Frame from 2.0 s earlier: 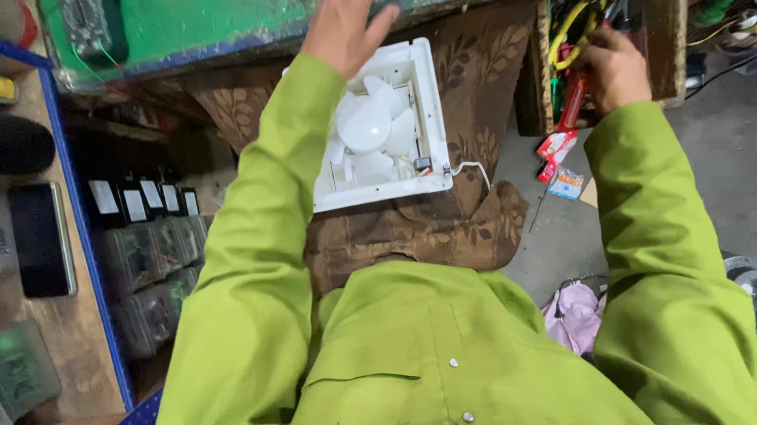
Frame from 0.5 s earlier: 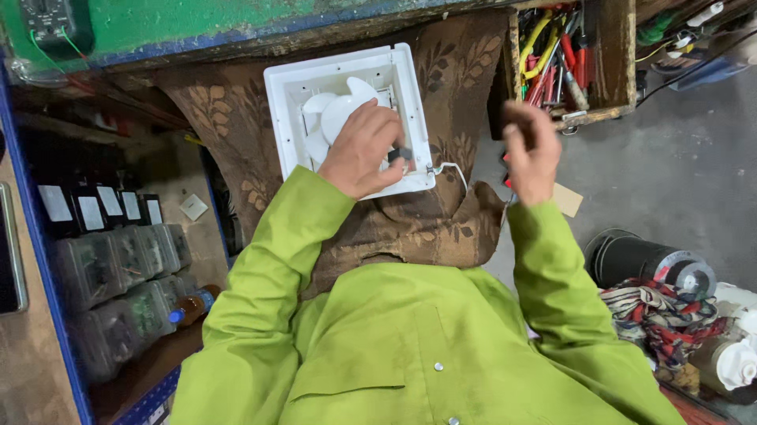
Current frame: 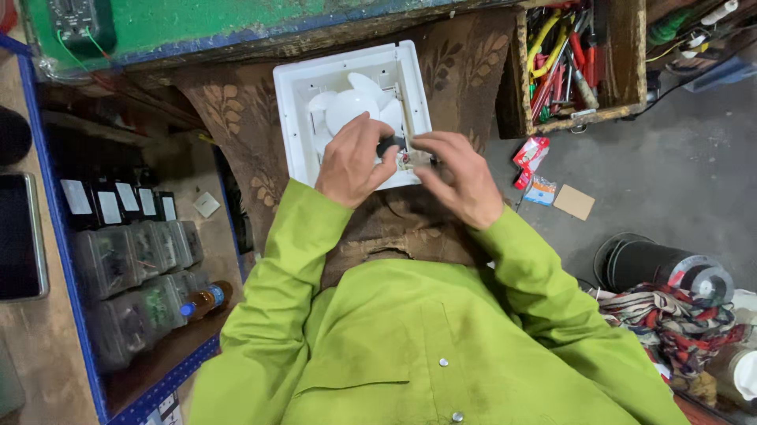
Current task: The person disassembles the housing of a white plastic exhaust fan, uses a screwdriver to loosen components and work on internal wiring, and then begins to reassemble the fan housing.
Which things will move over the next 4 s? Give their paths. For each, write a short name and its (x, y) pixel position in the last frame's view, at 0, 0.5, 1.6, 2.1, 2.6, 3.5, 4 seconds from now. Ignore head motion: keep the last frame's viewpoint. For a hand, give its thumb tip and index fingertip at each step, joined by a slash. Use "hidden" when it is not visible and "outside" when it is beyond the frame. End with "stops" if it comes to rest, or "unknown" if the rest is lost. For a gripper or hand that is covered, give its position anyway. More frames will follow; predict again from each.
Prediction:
black capacitor with wire bundle: (393, 148) (458, 164) (419, 186) (418, 184) (413, 168) (411, 153) (401, 179)
left hand: (396, 148)/(391, 135) (387, 141)/(405, 123) (424, 173)/(423, 151) (417, 174)/(426, 160) (431, 172)/(431, 168) (419, 151)/(419, 161) (424, 184)/(424, 165)
right hand: (423, 164)/(414, 143) (455, 151)/(454, 149) (440, 166)/(429, 139) (440, 178)/(445, 169) (435, 181)/(435, 196) (433, 181)/(433, 177) (448, 195)/(447, 180)

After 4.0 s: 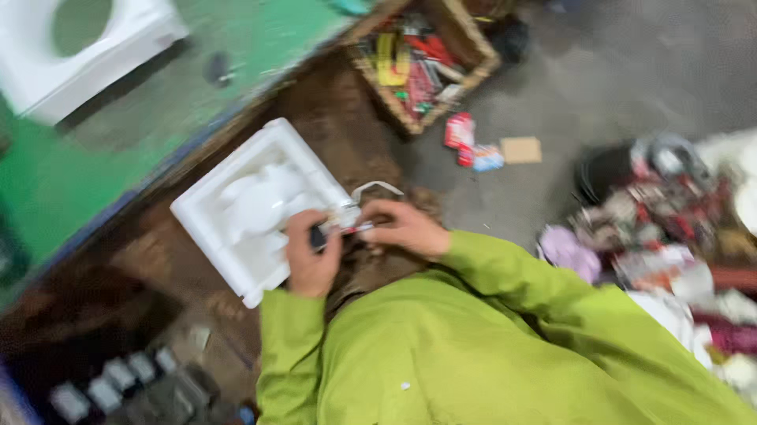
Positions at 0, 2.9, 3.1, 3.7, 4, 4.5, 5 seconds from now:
black capacitor with wire bundle: (325, 235) hidden (346, 205) (346, 205) (346, 205) (346, 205) (352, 201)
red, white and navy patterned cloth: (651, 218) (659, 177) (668, 210) (640, 64) hidden hidden hidden
left hand: (342, 231)/(331, 217) (464, 112)/(497, 35) (547, 185)/(578, 169) (424, 248)/(424, 199) (328, 261)/(337, 212) (287, 237)/(278, 207) (330, 197)/(324, 184)
right hand: (365, 230)/(362, 216) (708, 216)/(651, 186) (682, 244)/(692, 209) (679, 224)/(661, 191) unknown

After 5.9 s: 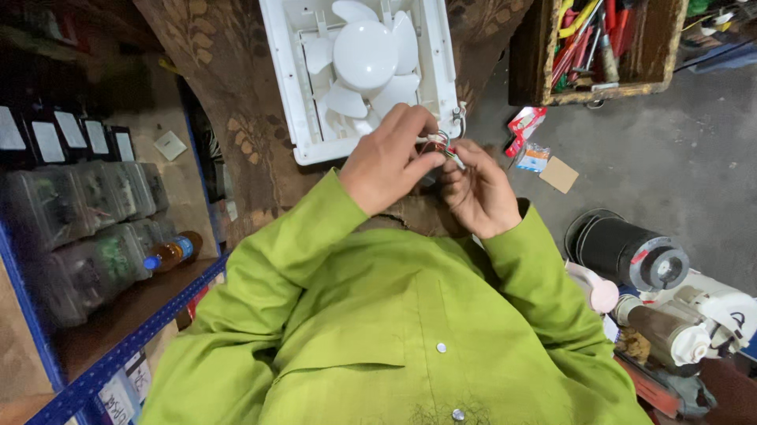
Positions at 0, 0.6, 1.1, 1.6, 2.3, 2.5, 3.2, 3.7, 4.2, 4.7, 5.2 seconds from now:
black capacitor with wire bundle: (440, 151) (424, 162) (424, 157) (427, 148) (412, 161) (411, 161) (414, 161) (431, 156) (441, 145) (427, 149) (410, 131)
left hand: (442, 154)/(436, 132) (422, 167)/(427, 157) (420, 162)/(420, 156) (412, 149)/(415, 145) (388, 166)/(400, 168) (391, 169)/(401, 171) (400, 162)/(405, 158) (424, 152)/(424, 154) (435, 152)/(442, 140) (426, 156)/(424, 147) (405, 126)/(402, 120)
right hand: (462, 150)/(459, 150) (431, 178)/(444, 145) (449, 162)/(444, 154) (455, 165)/(454, 163) (479, 153)/(485, 146) (470, 163)/(475, 156) (435, 152)/(415, 139) (426, 175)/(447, 162) (466, 152)/(461, 156) (435, 164)/(436, 136) (430, 164)/(434, 155)

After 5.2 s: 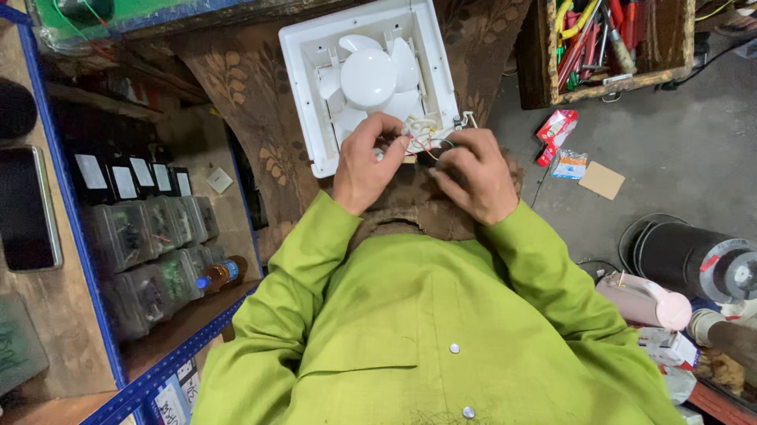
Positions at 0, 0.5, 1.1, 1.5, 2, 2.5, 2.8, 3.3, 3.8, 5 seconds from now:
black capacitor with wire bundle: (416, 145) (415, 155) (416, 155) (406, 187) (412, 169) (423, 167) (415, 167) (420, 178) (453, 204) (451, 204)
left hand: (403, 139)/(400, 134) (408, 149)/(410, 145) (403, 146)/(403, 143) (404, 153)/(405, 149) (406, 174)/(407, 156) (407, 175)/(411, 165) (402, 173)/(405, 163) (406, 179)/(411, 171) (446, 218)/(454, 209) (417, 152)/(440, 134)
right hand: (432, 172)/(435, 163) (425, 155)/(426, 153) (444, 145)/(444, 137) (432, 157)/(428, 164) (427, 171)/(420, 172) (454, 160)/(448, 138) (443, 149)/(424, 133) (429, 182)/(426, 172) (452, 203)/(453, 191) (463, 204)/(468, 196)

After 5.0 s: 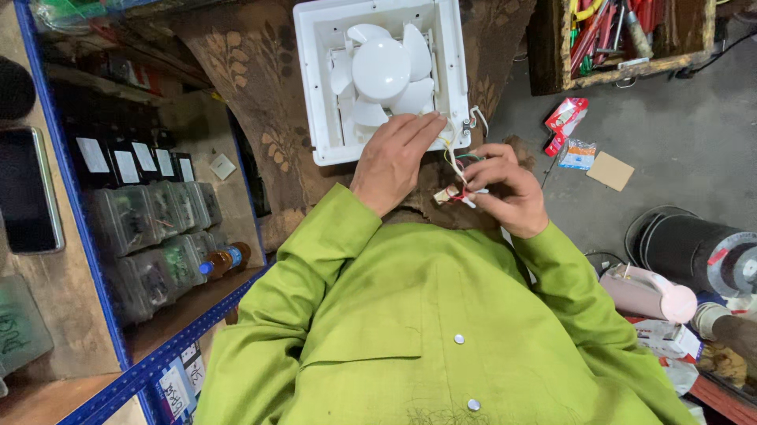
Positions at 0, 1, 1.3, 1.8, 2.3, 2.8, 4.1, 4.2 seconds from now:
black capacitor with wire bundle: (457, 192) (465, 172) (456, 164) (443, 152) (427, 146) (438, 156) (443, 195) (443, 194)
left hand: (422, 139)/(446, 120) (476, 190)/(469, 159) (450, 165)/(455, 156) (437, 133)/(443, 130) (416, 121)/(425, 121) (425, 151)/(435, 136) (339, 105)/(338, 111) (332, 109)/(333, 114)
right hand: (469, 193)/(474, 184) (469, 171)/(482, 159) (459, 167)/(462, 152) (462, 139)/(468, 132) (452, 130)/(461, 120) (467, 128)/(478, 111) (460, 191)/(449, 188) (458, 192)/(449, 187)

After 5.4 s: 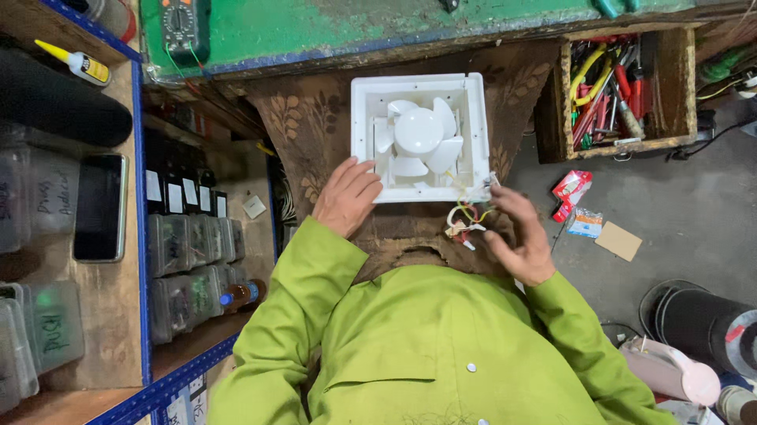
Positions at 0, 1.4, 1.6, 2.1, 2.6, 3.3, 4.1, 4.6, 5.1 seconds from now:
white plastic exhaust fan: (420, 137) (392, 133) (392, 133) (391, 129) (413, 158) (414, 133) (424, 151) stops
black capacitor with wire bundle: (462, 227) (462, 227) (462, 227) (462, 227) (462, 227) (462, 227) (462, 227) (459, 196) (481, 212)
left hand: (381, 192)/(380, 185) (318, 67)/(308, 103) (317, 68)/(309, 104) (317, 80)/(308, 115) (353, 132)/(346, 164) (375, 216)/(370, 191) (423, 224)/(417, 210) (443, 210)/(449, 202) (448, 199)/(452, 198)
right hand: (484, 233)/(486, 206) (461, 229)/(452, 215) (450, 227)/(439, 214) (427, 218)/(415, 186) (480, 199)/(451, 189) (469, 173)/(451, 166) (497, 197)/(494, 178) (471, 197)/(460, 170) (491, 216)/(484, 195)

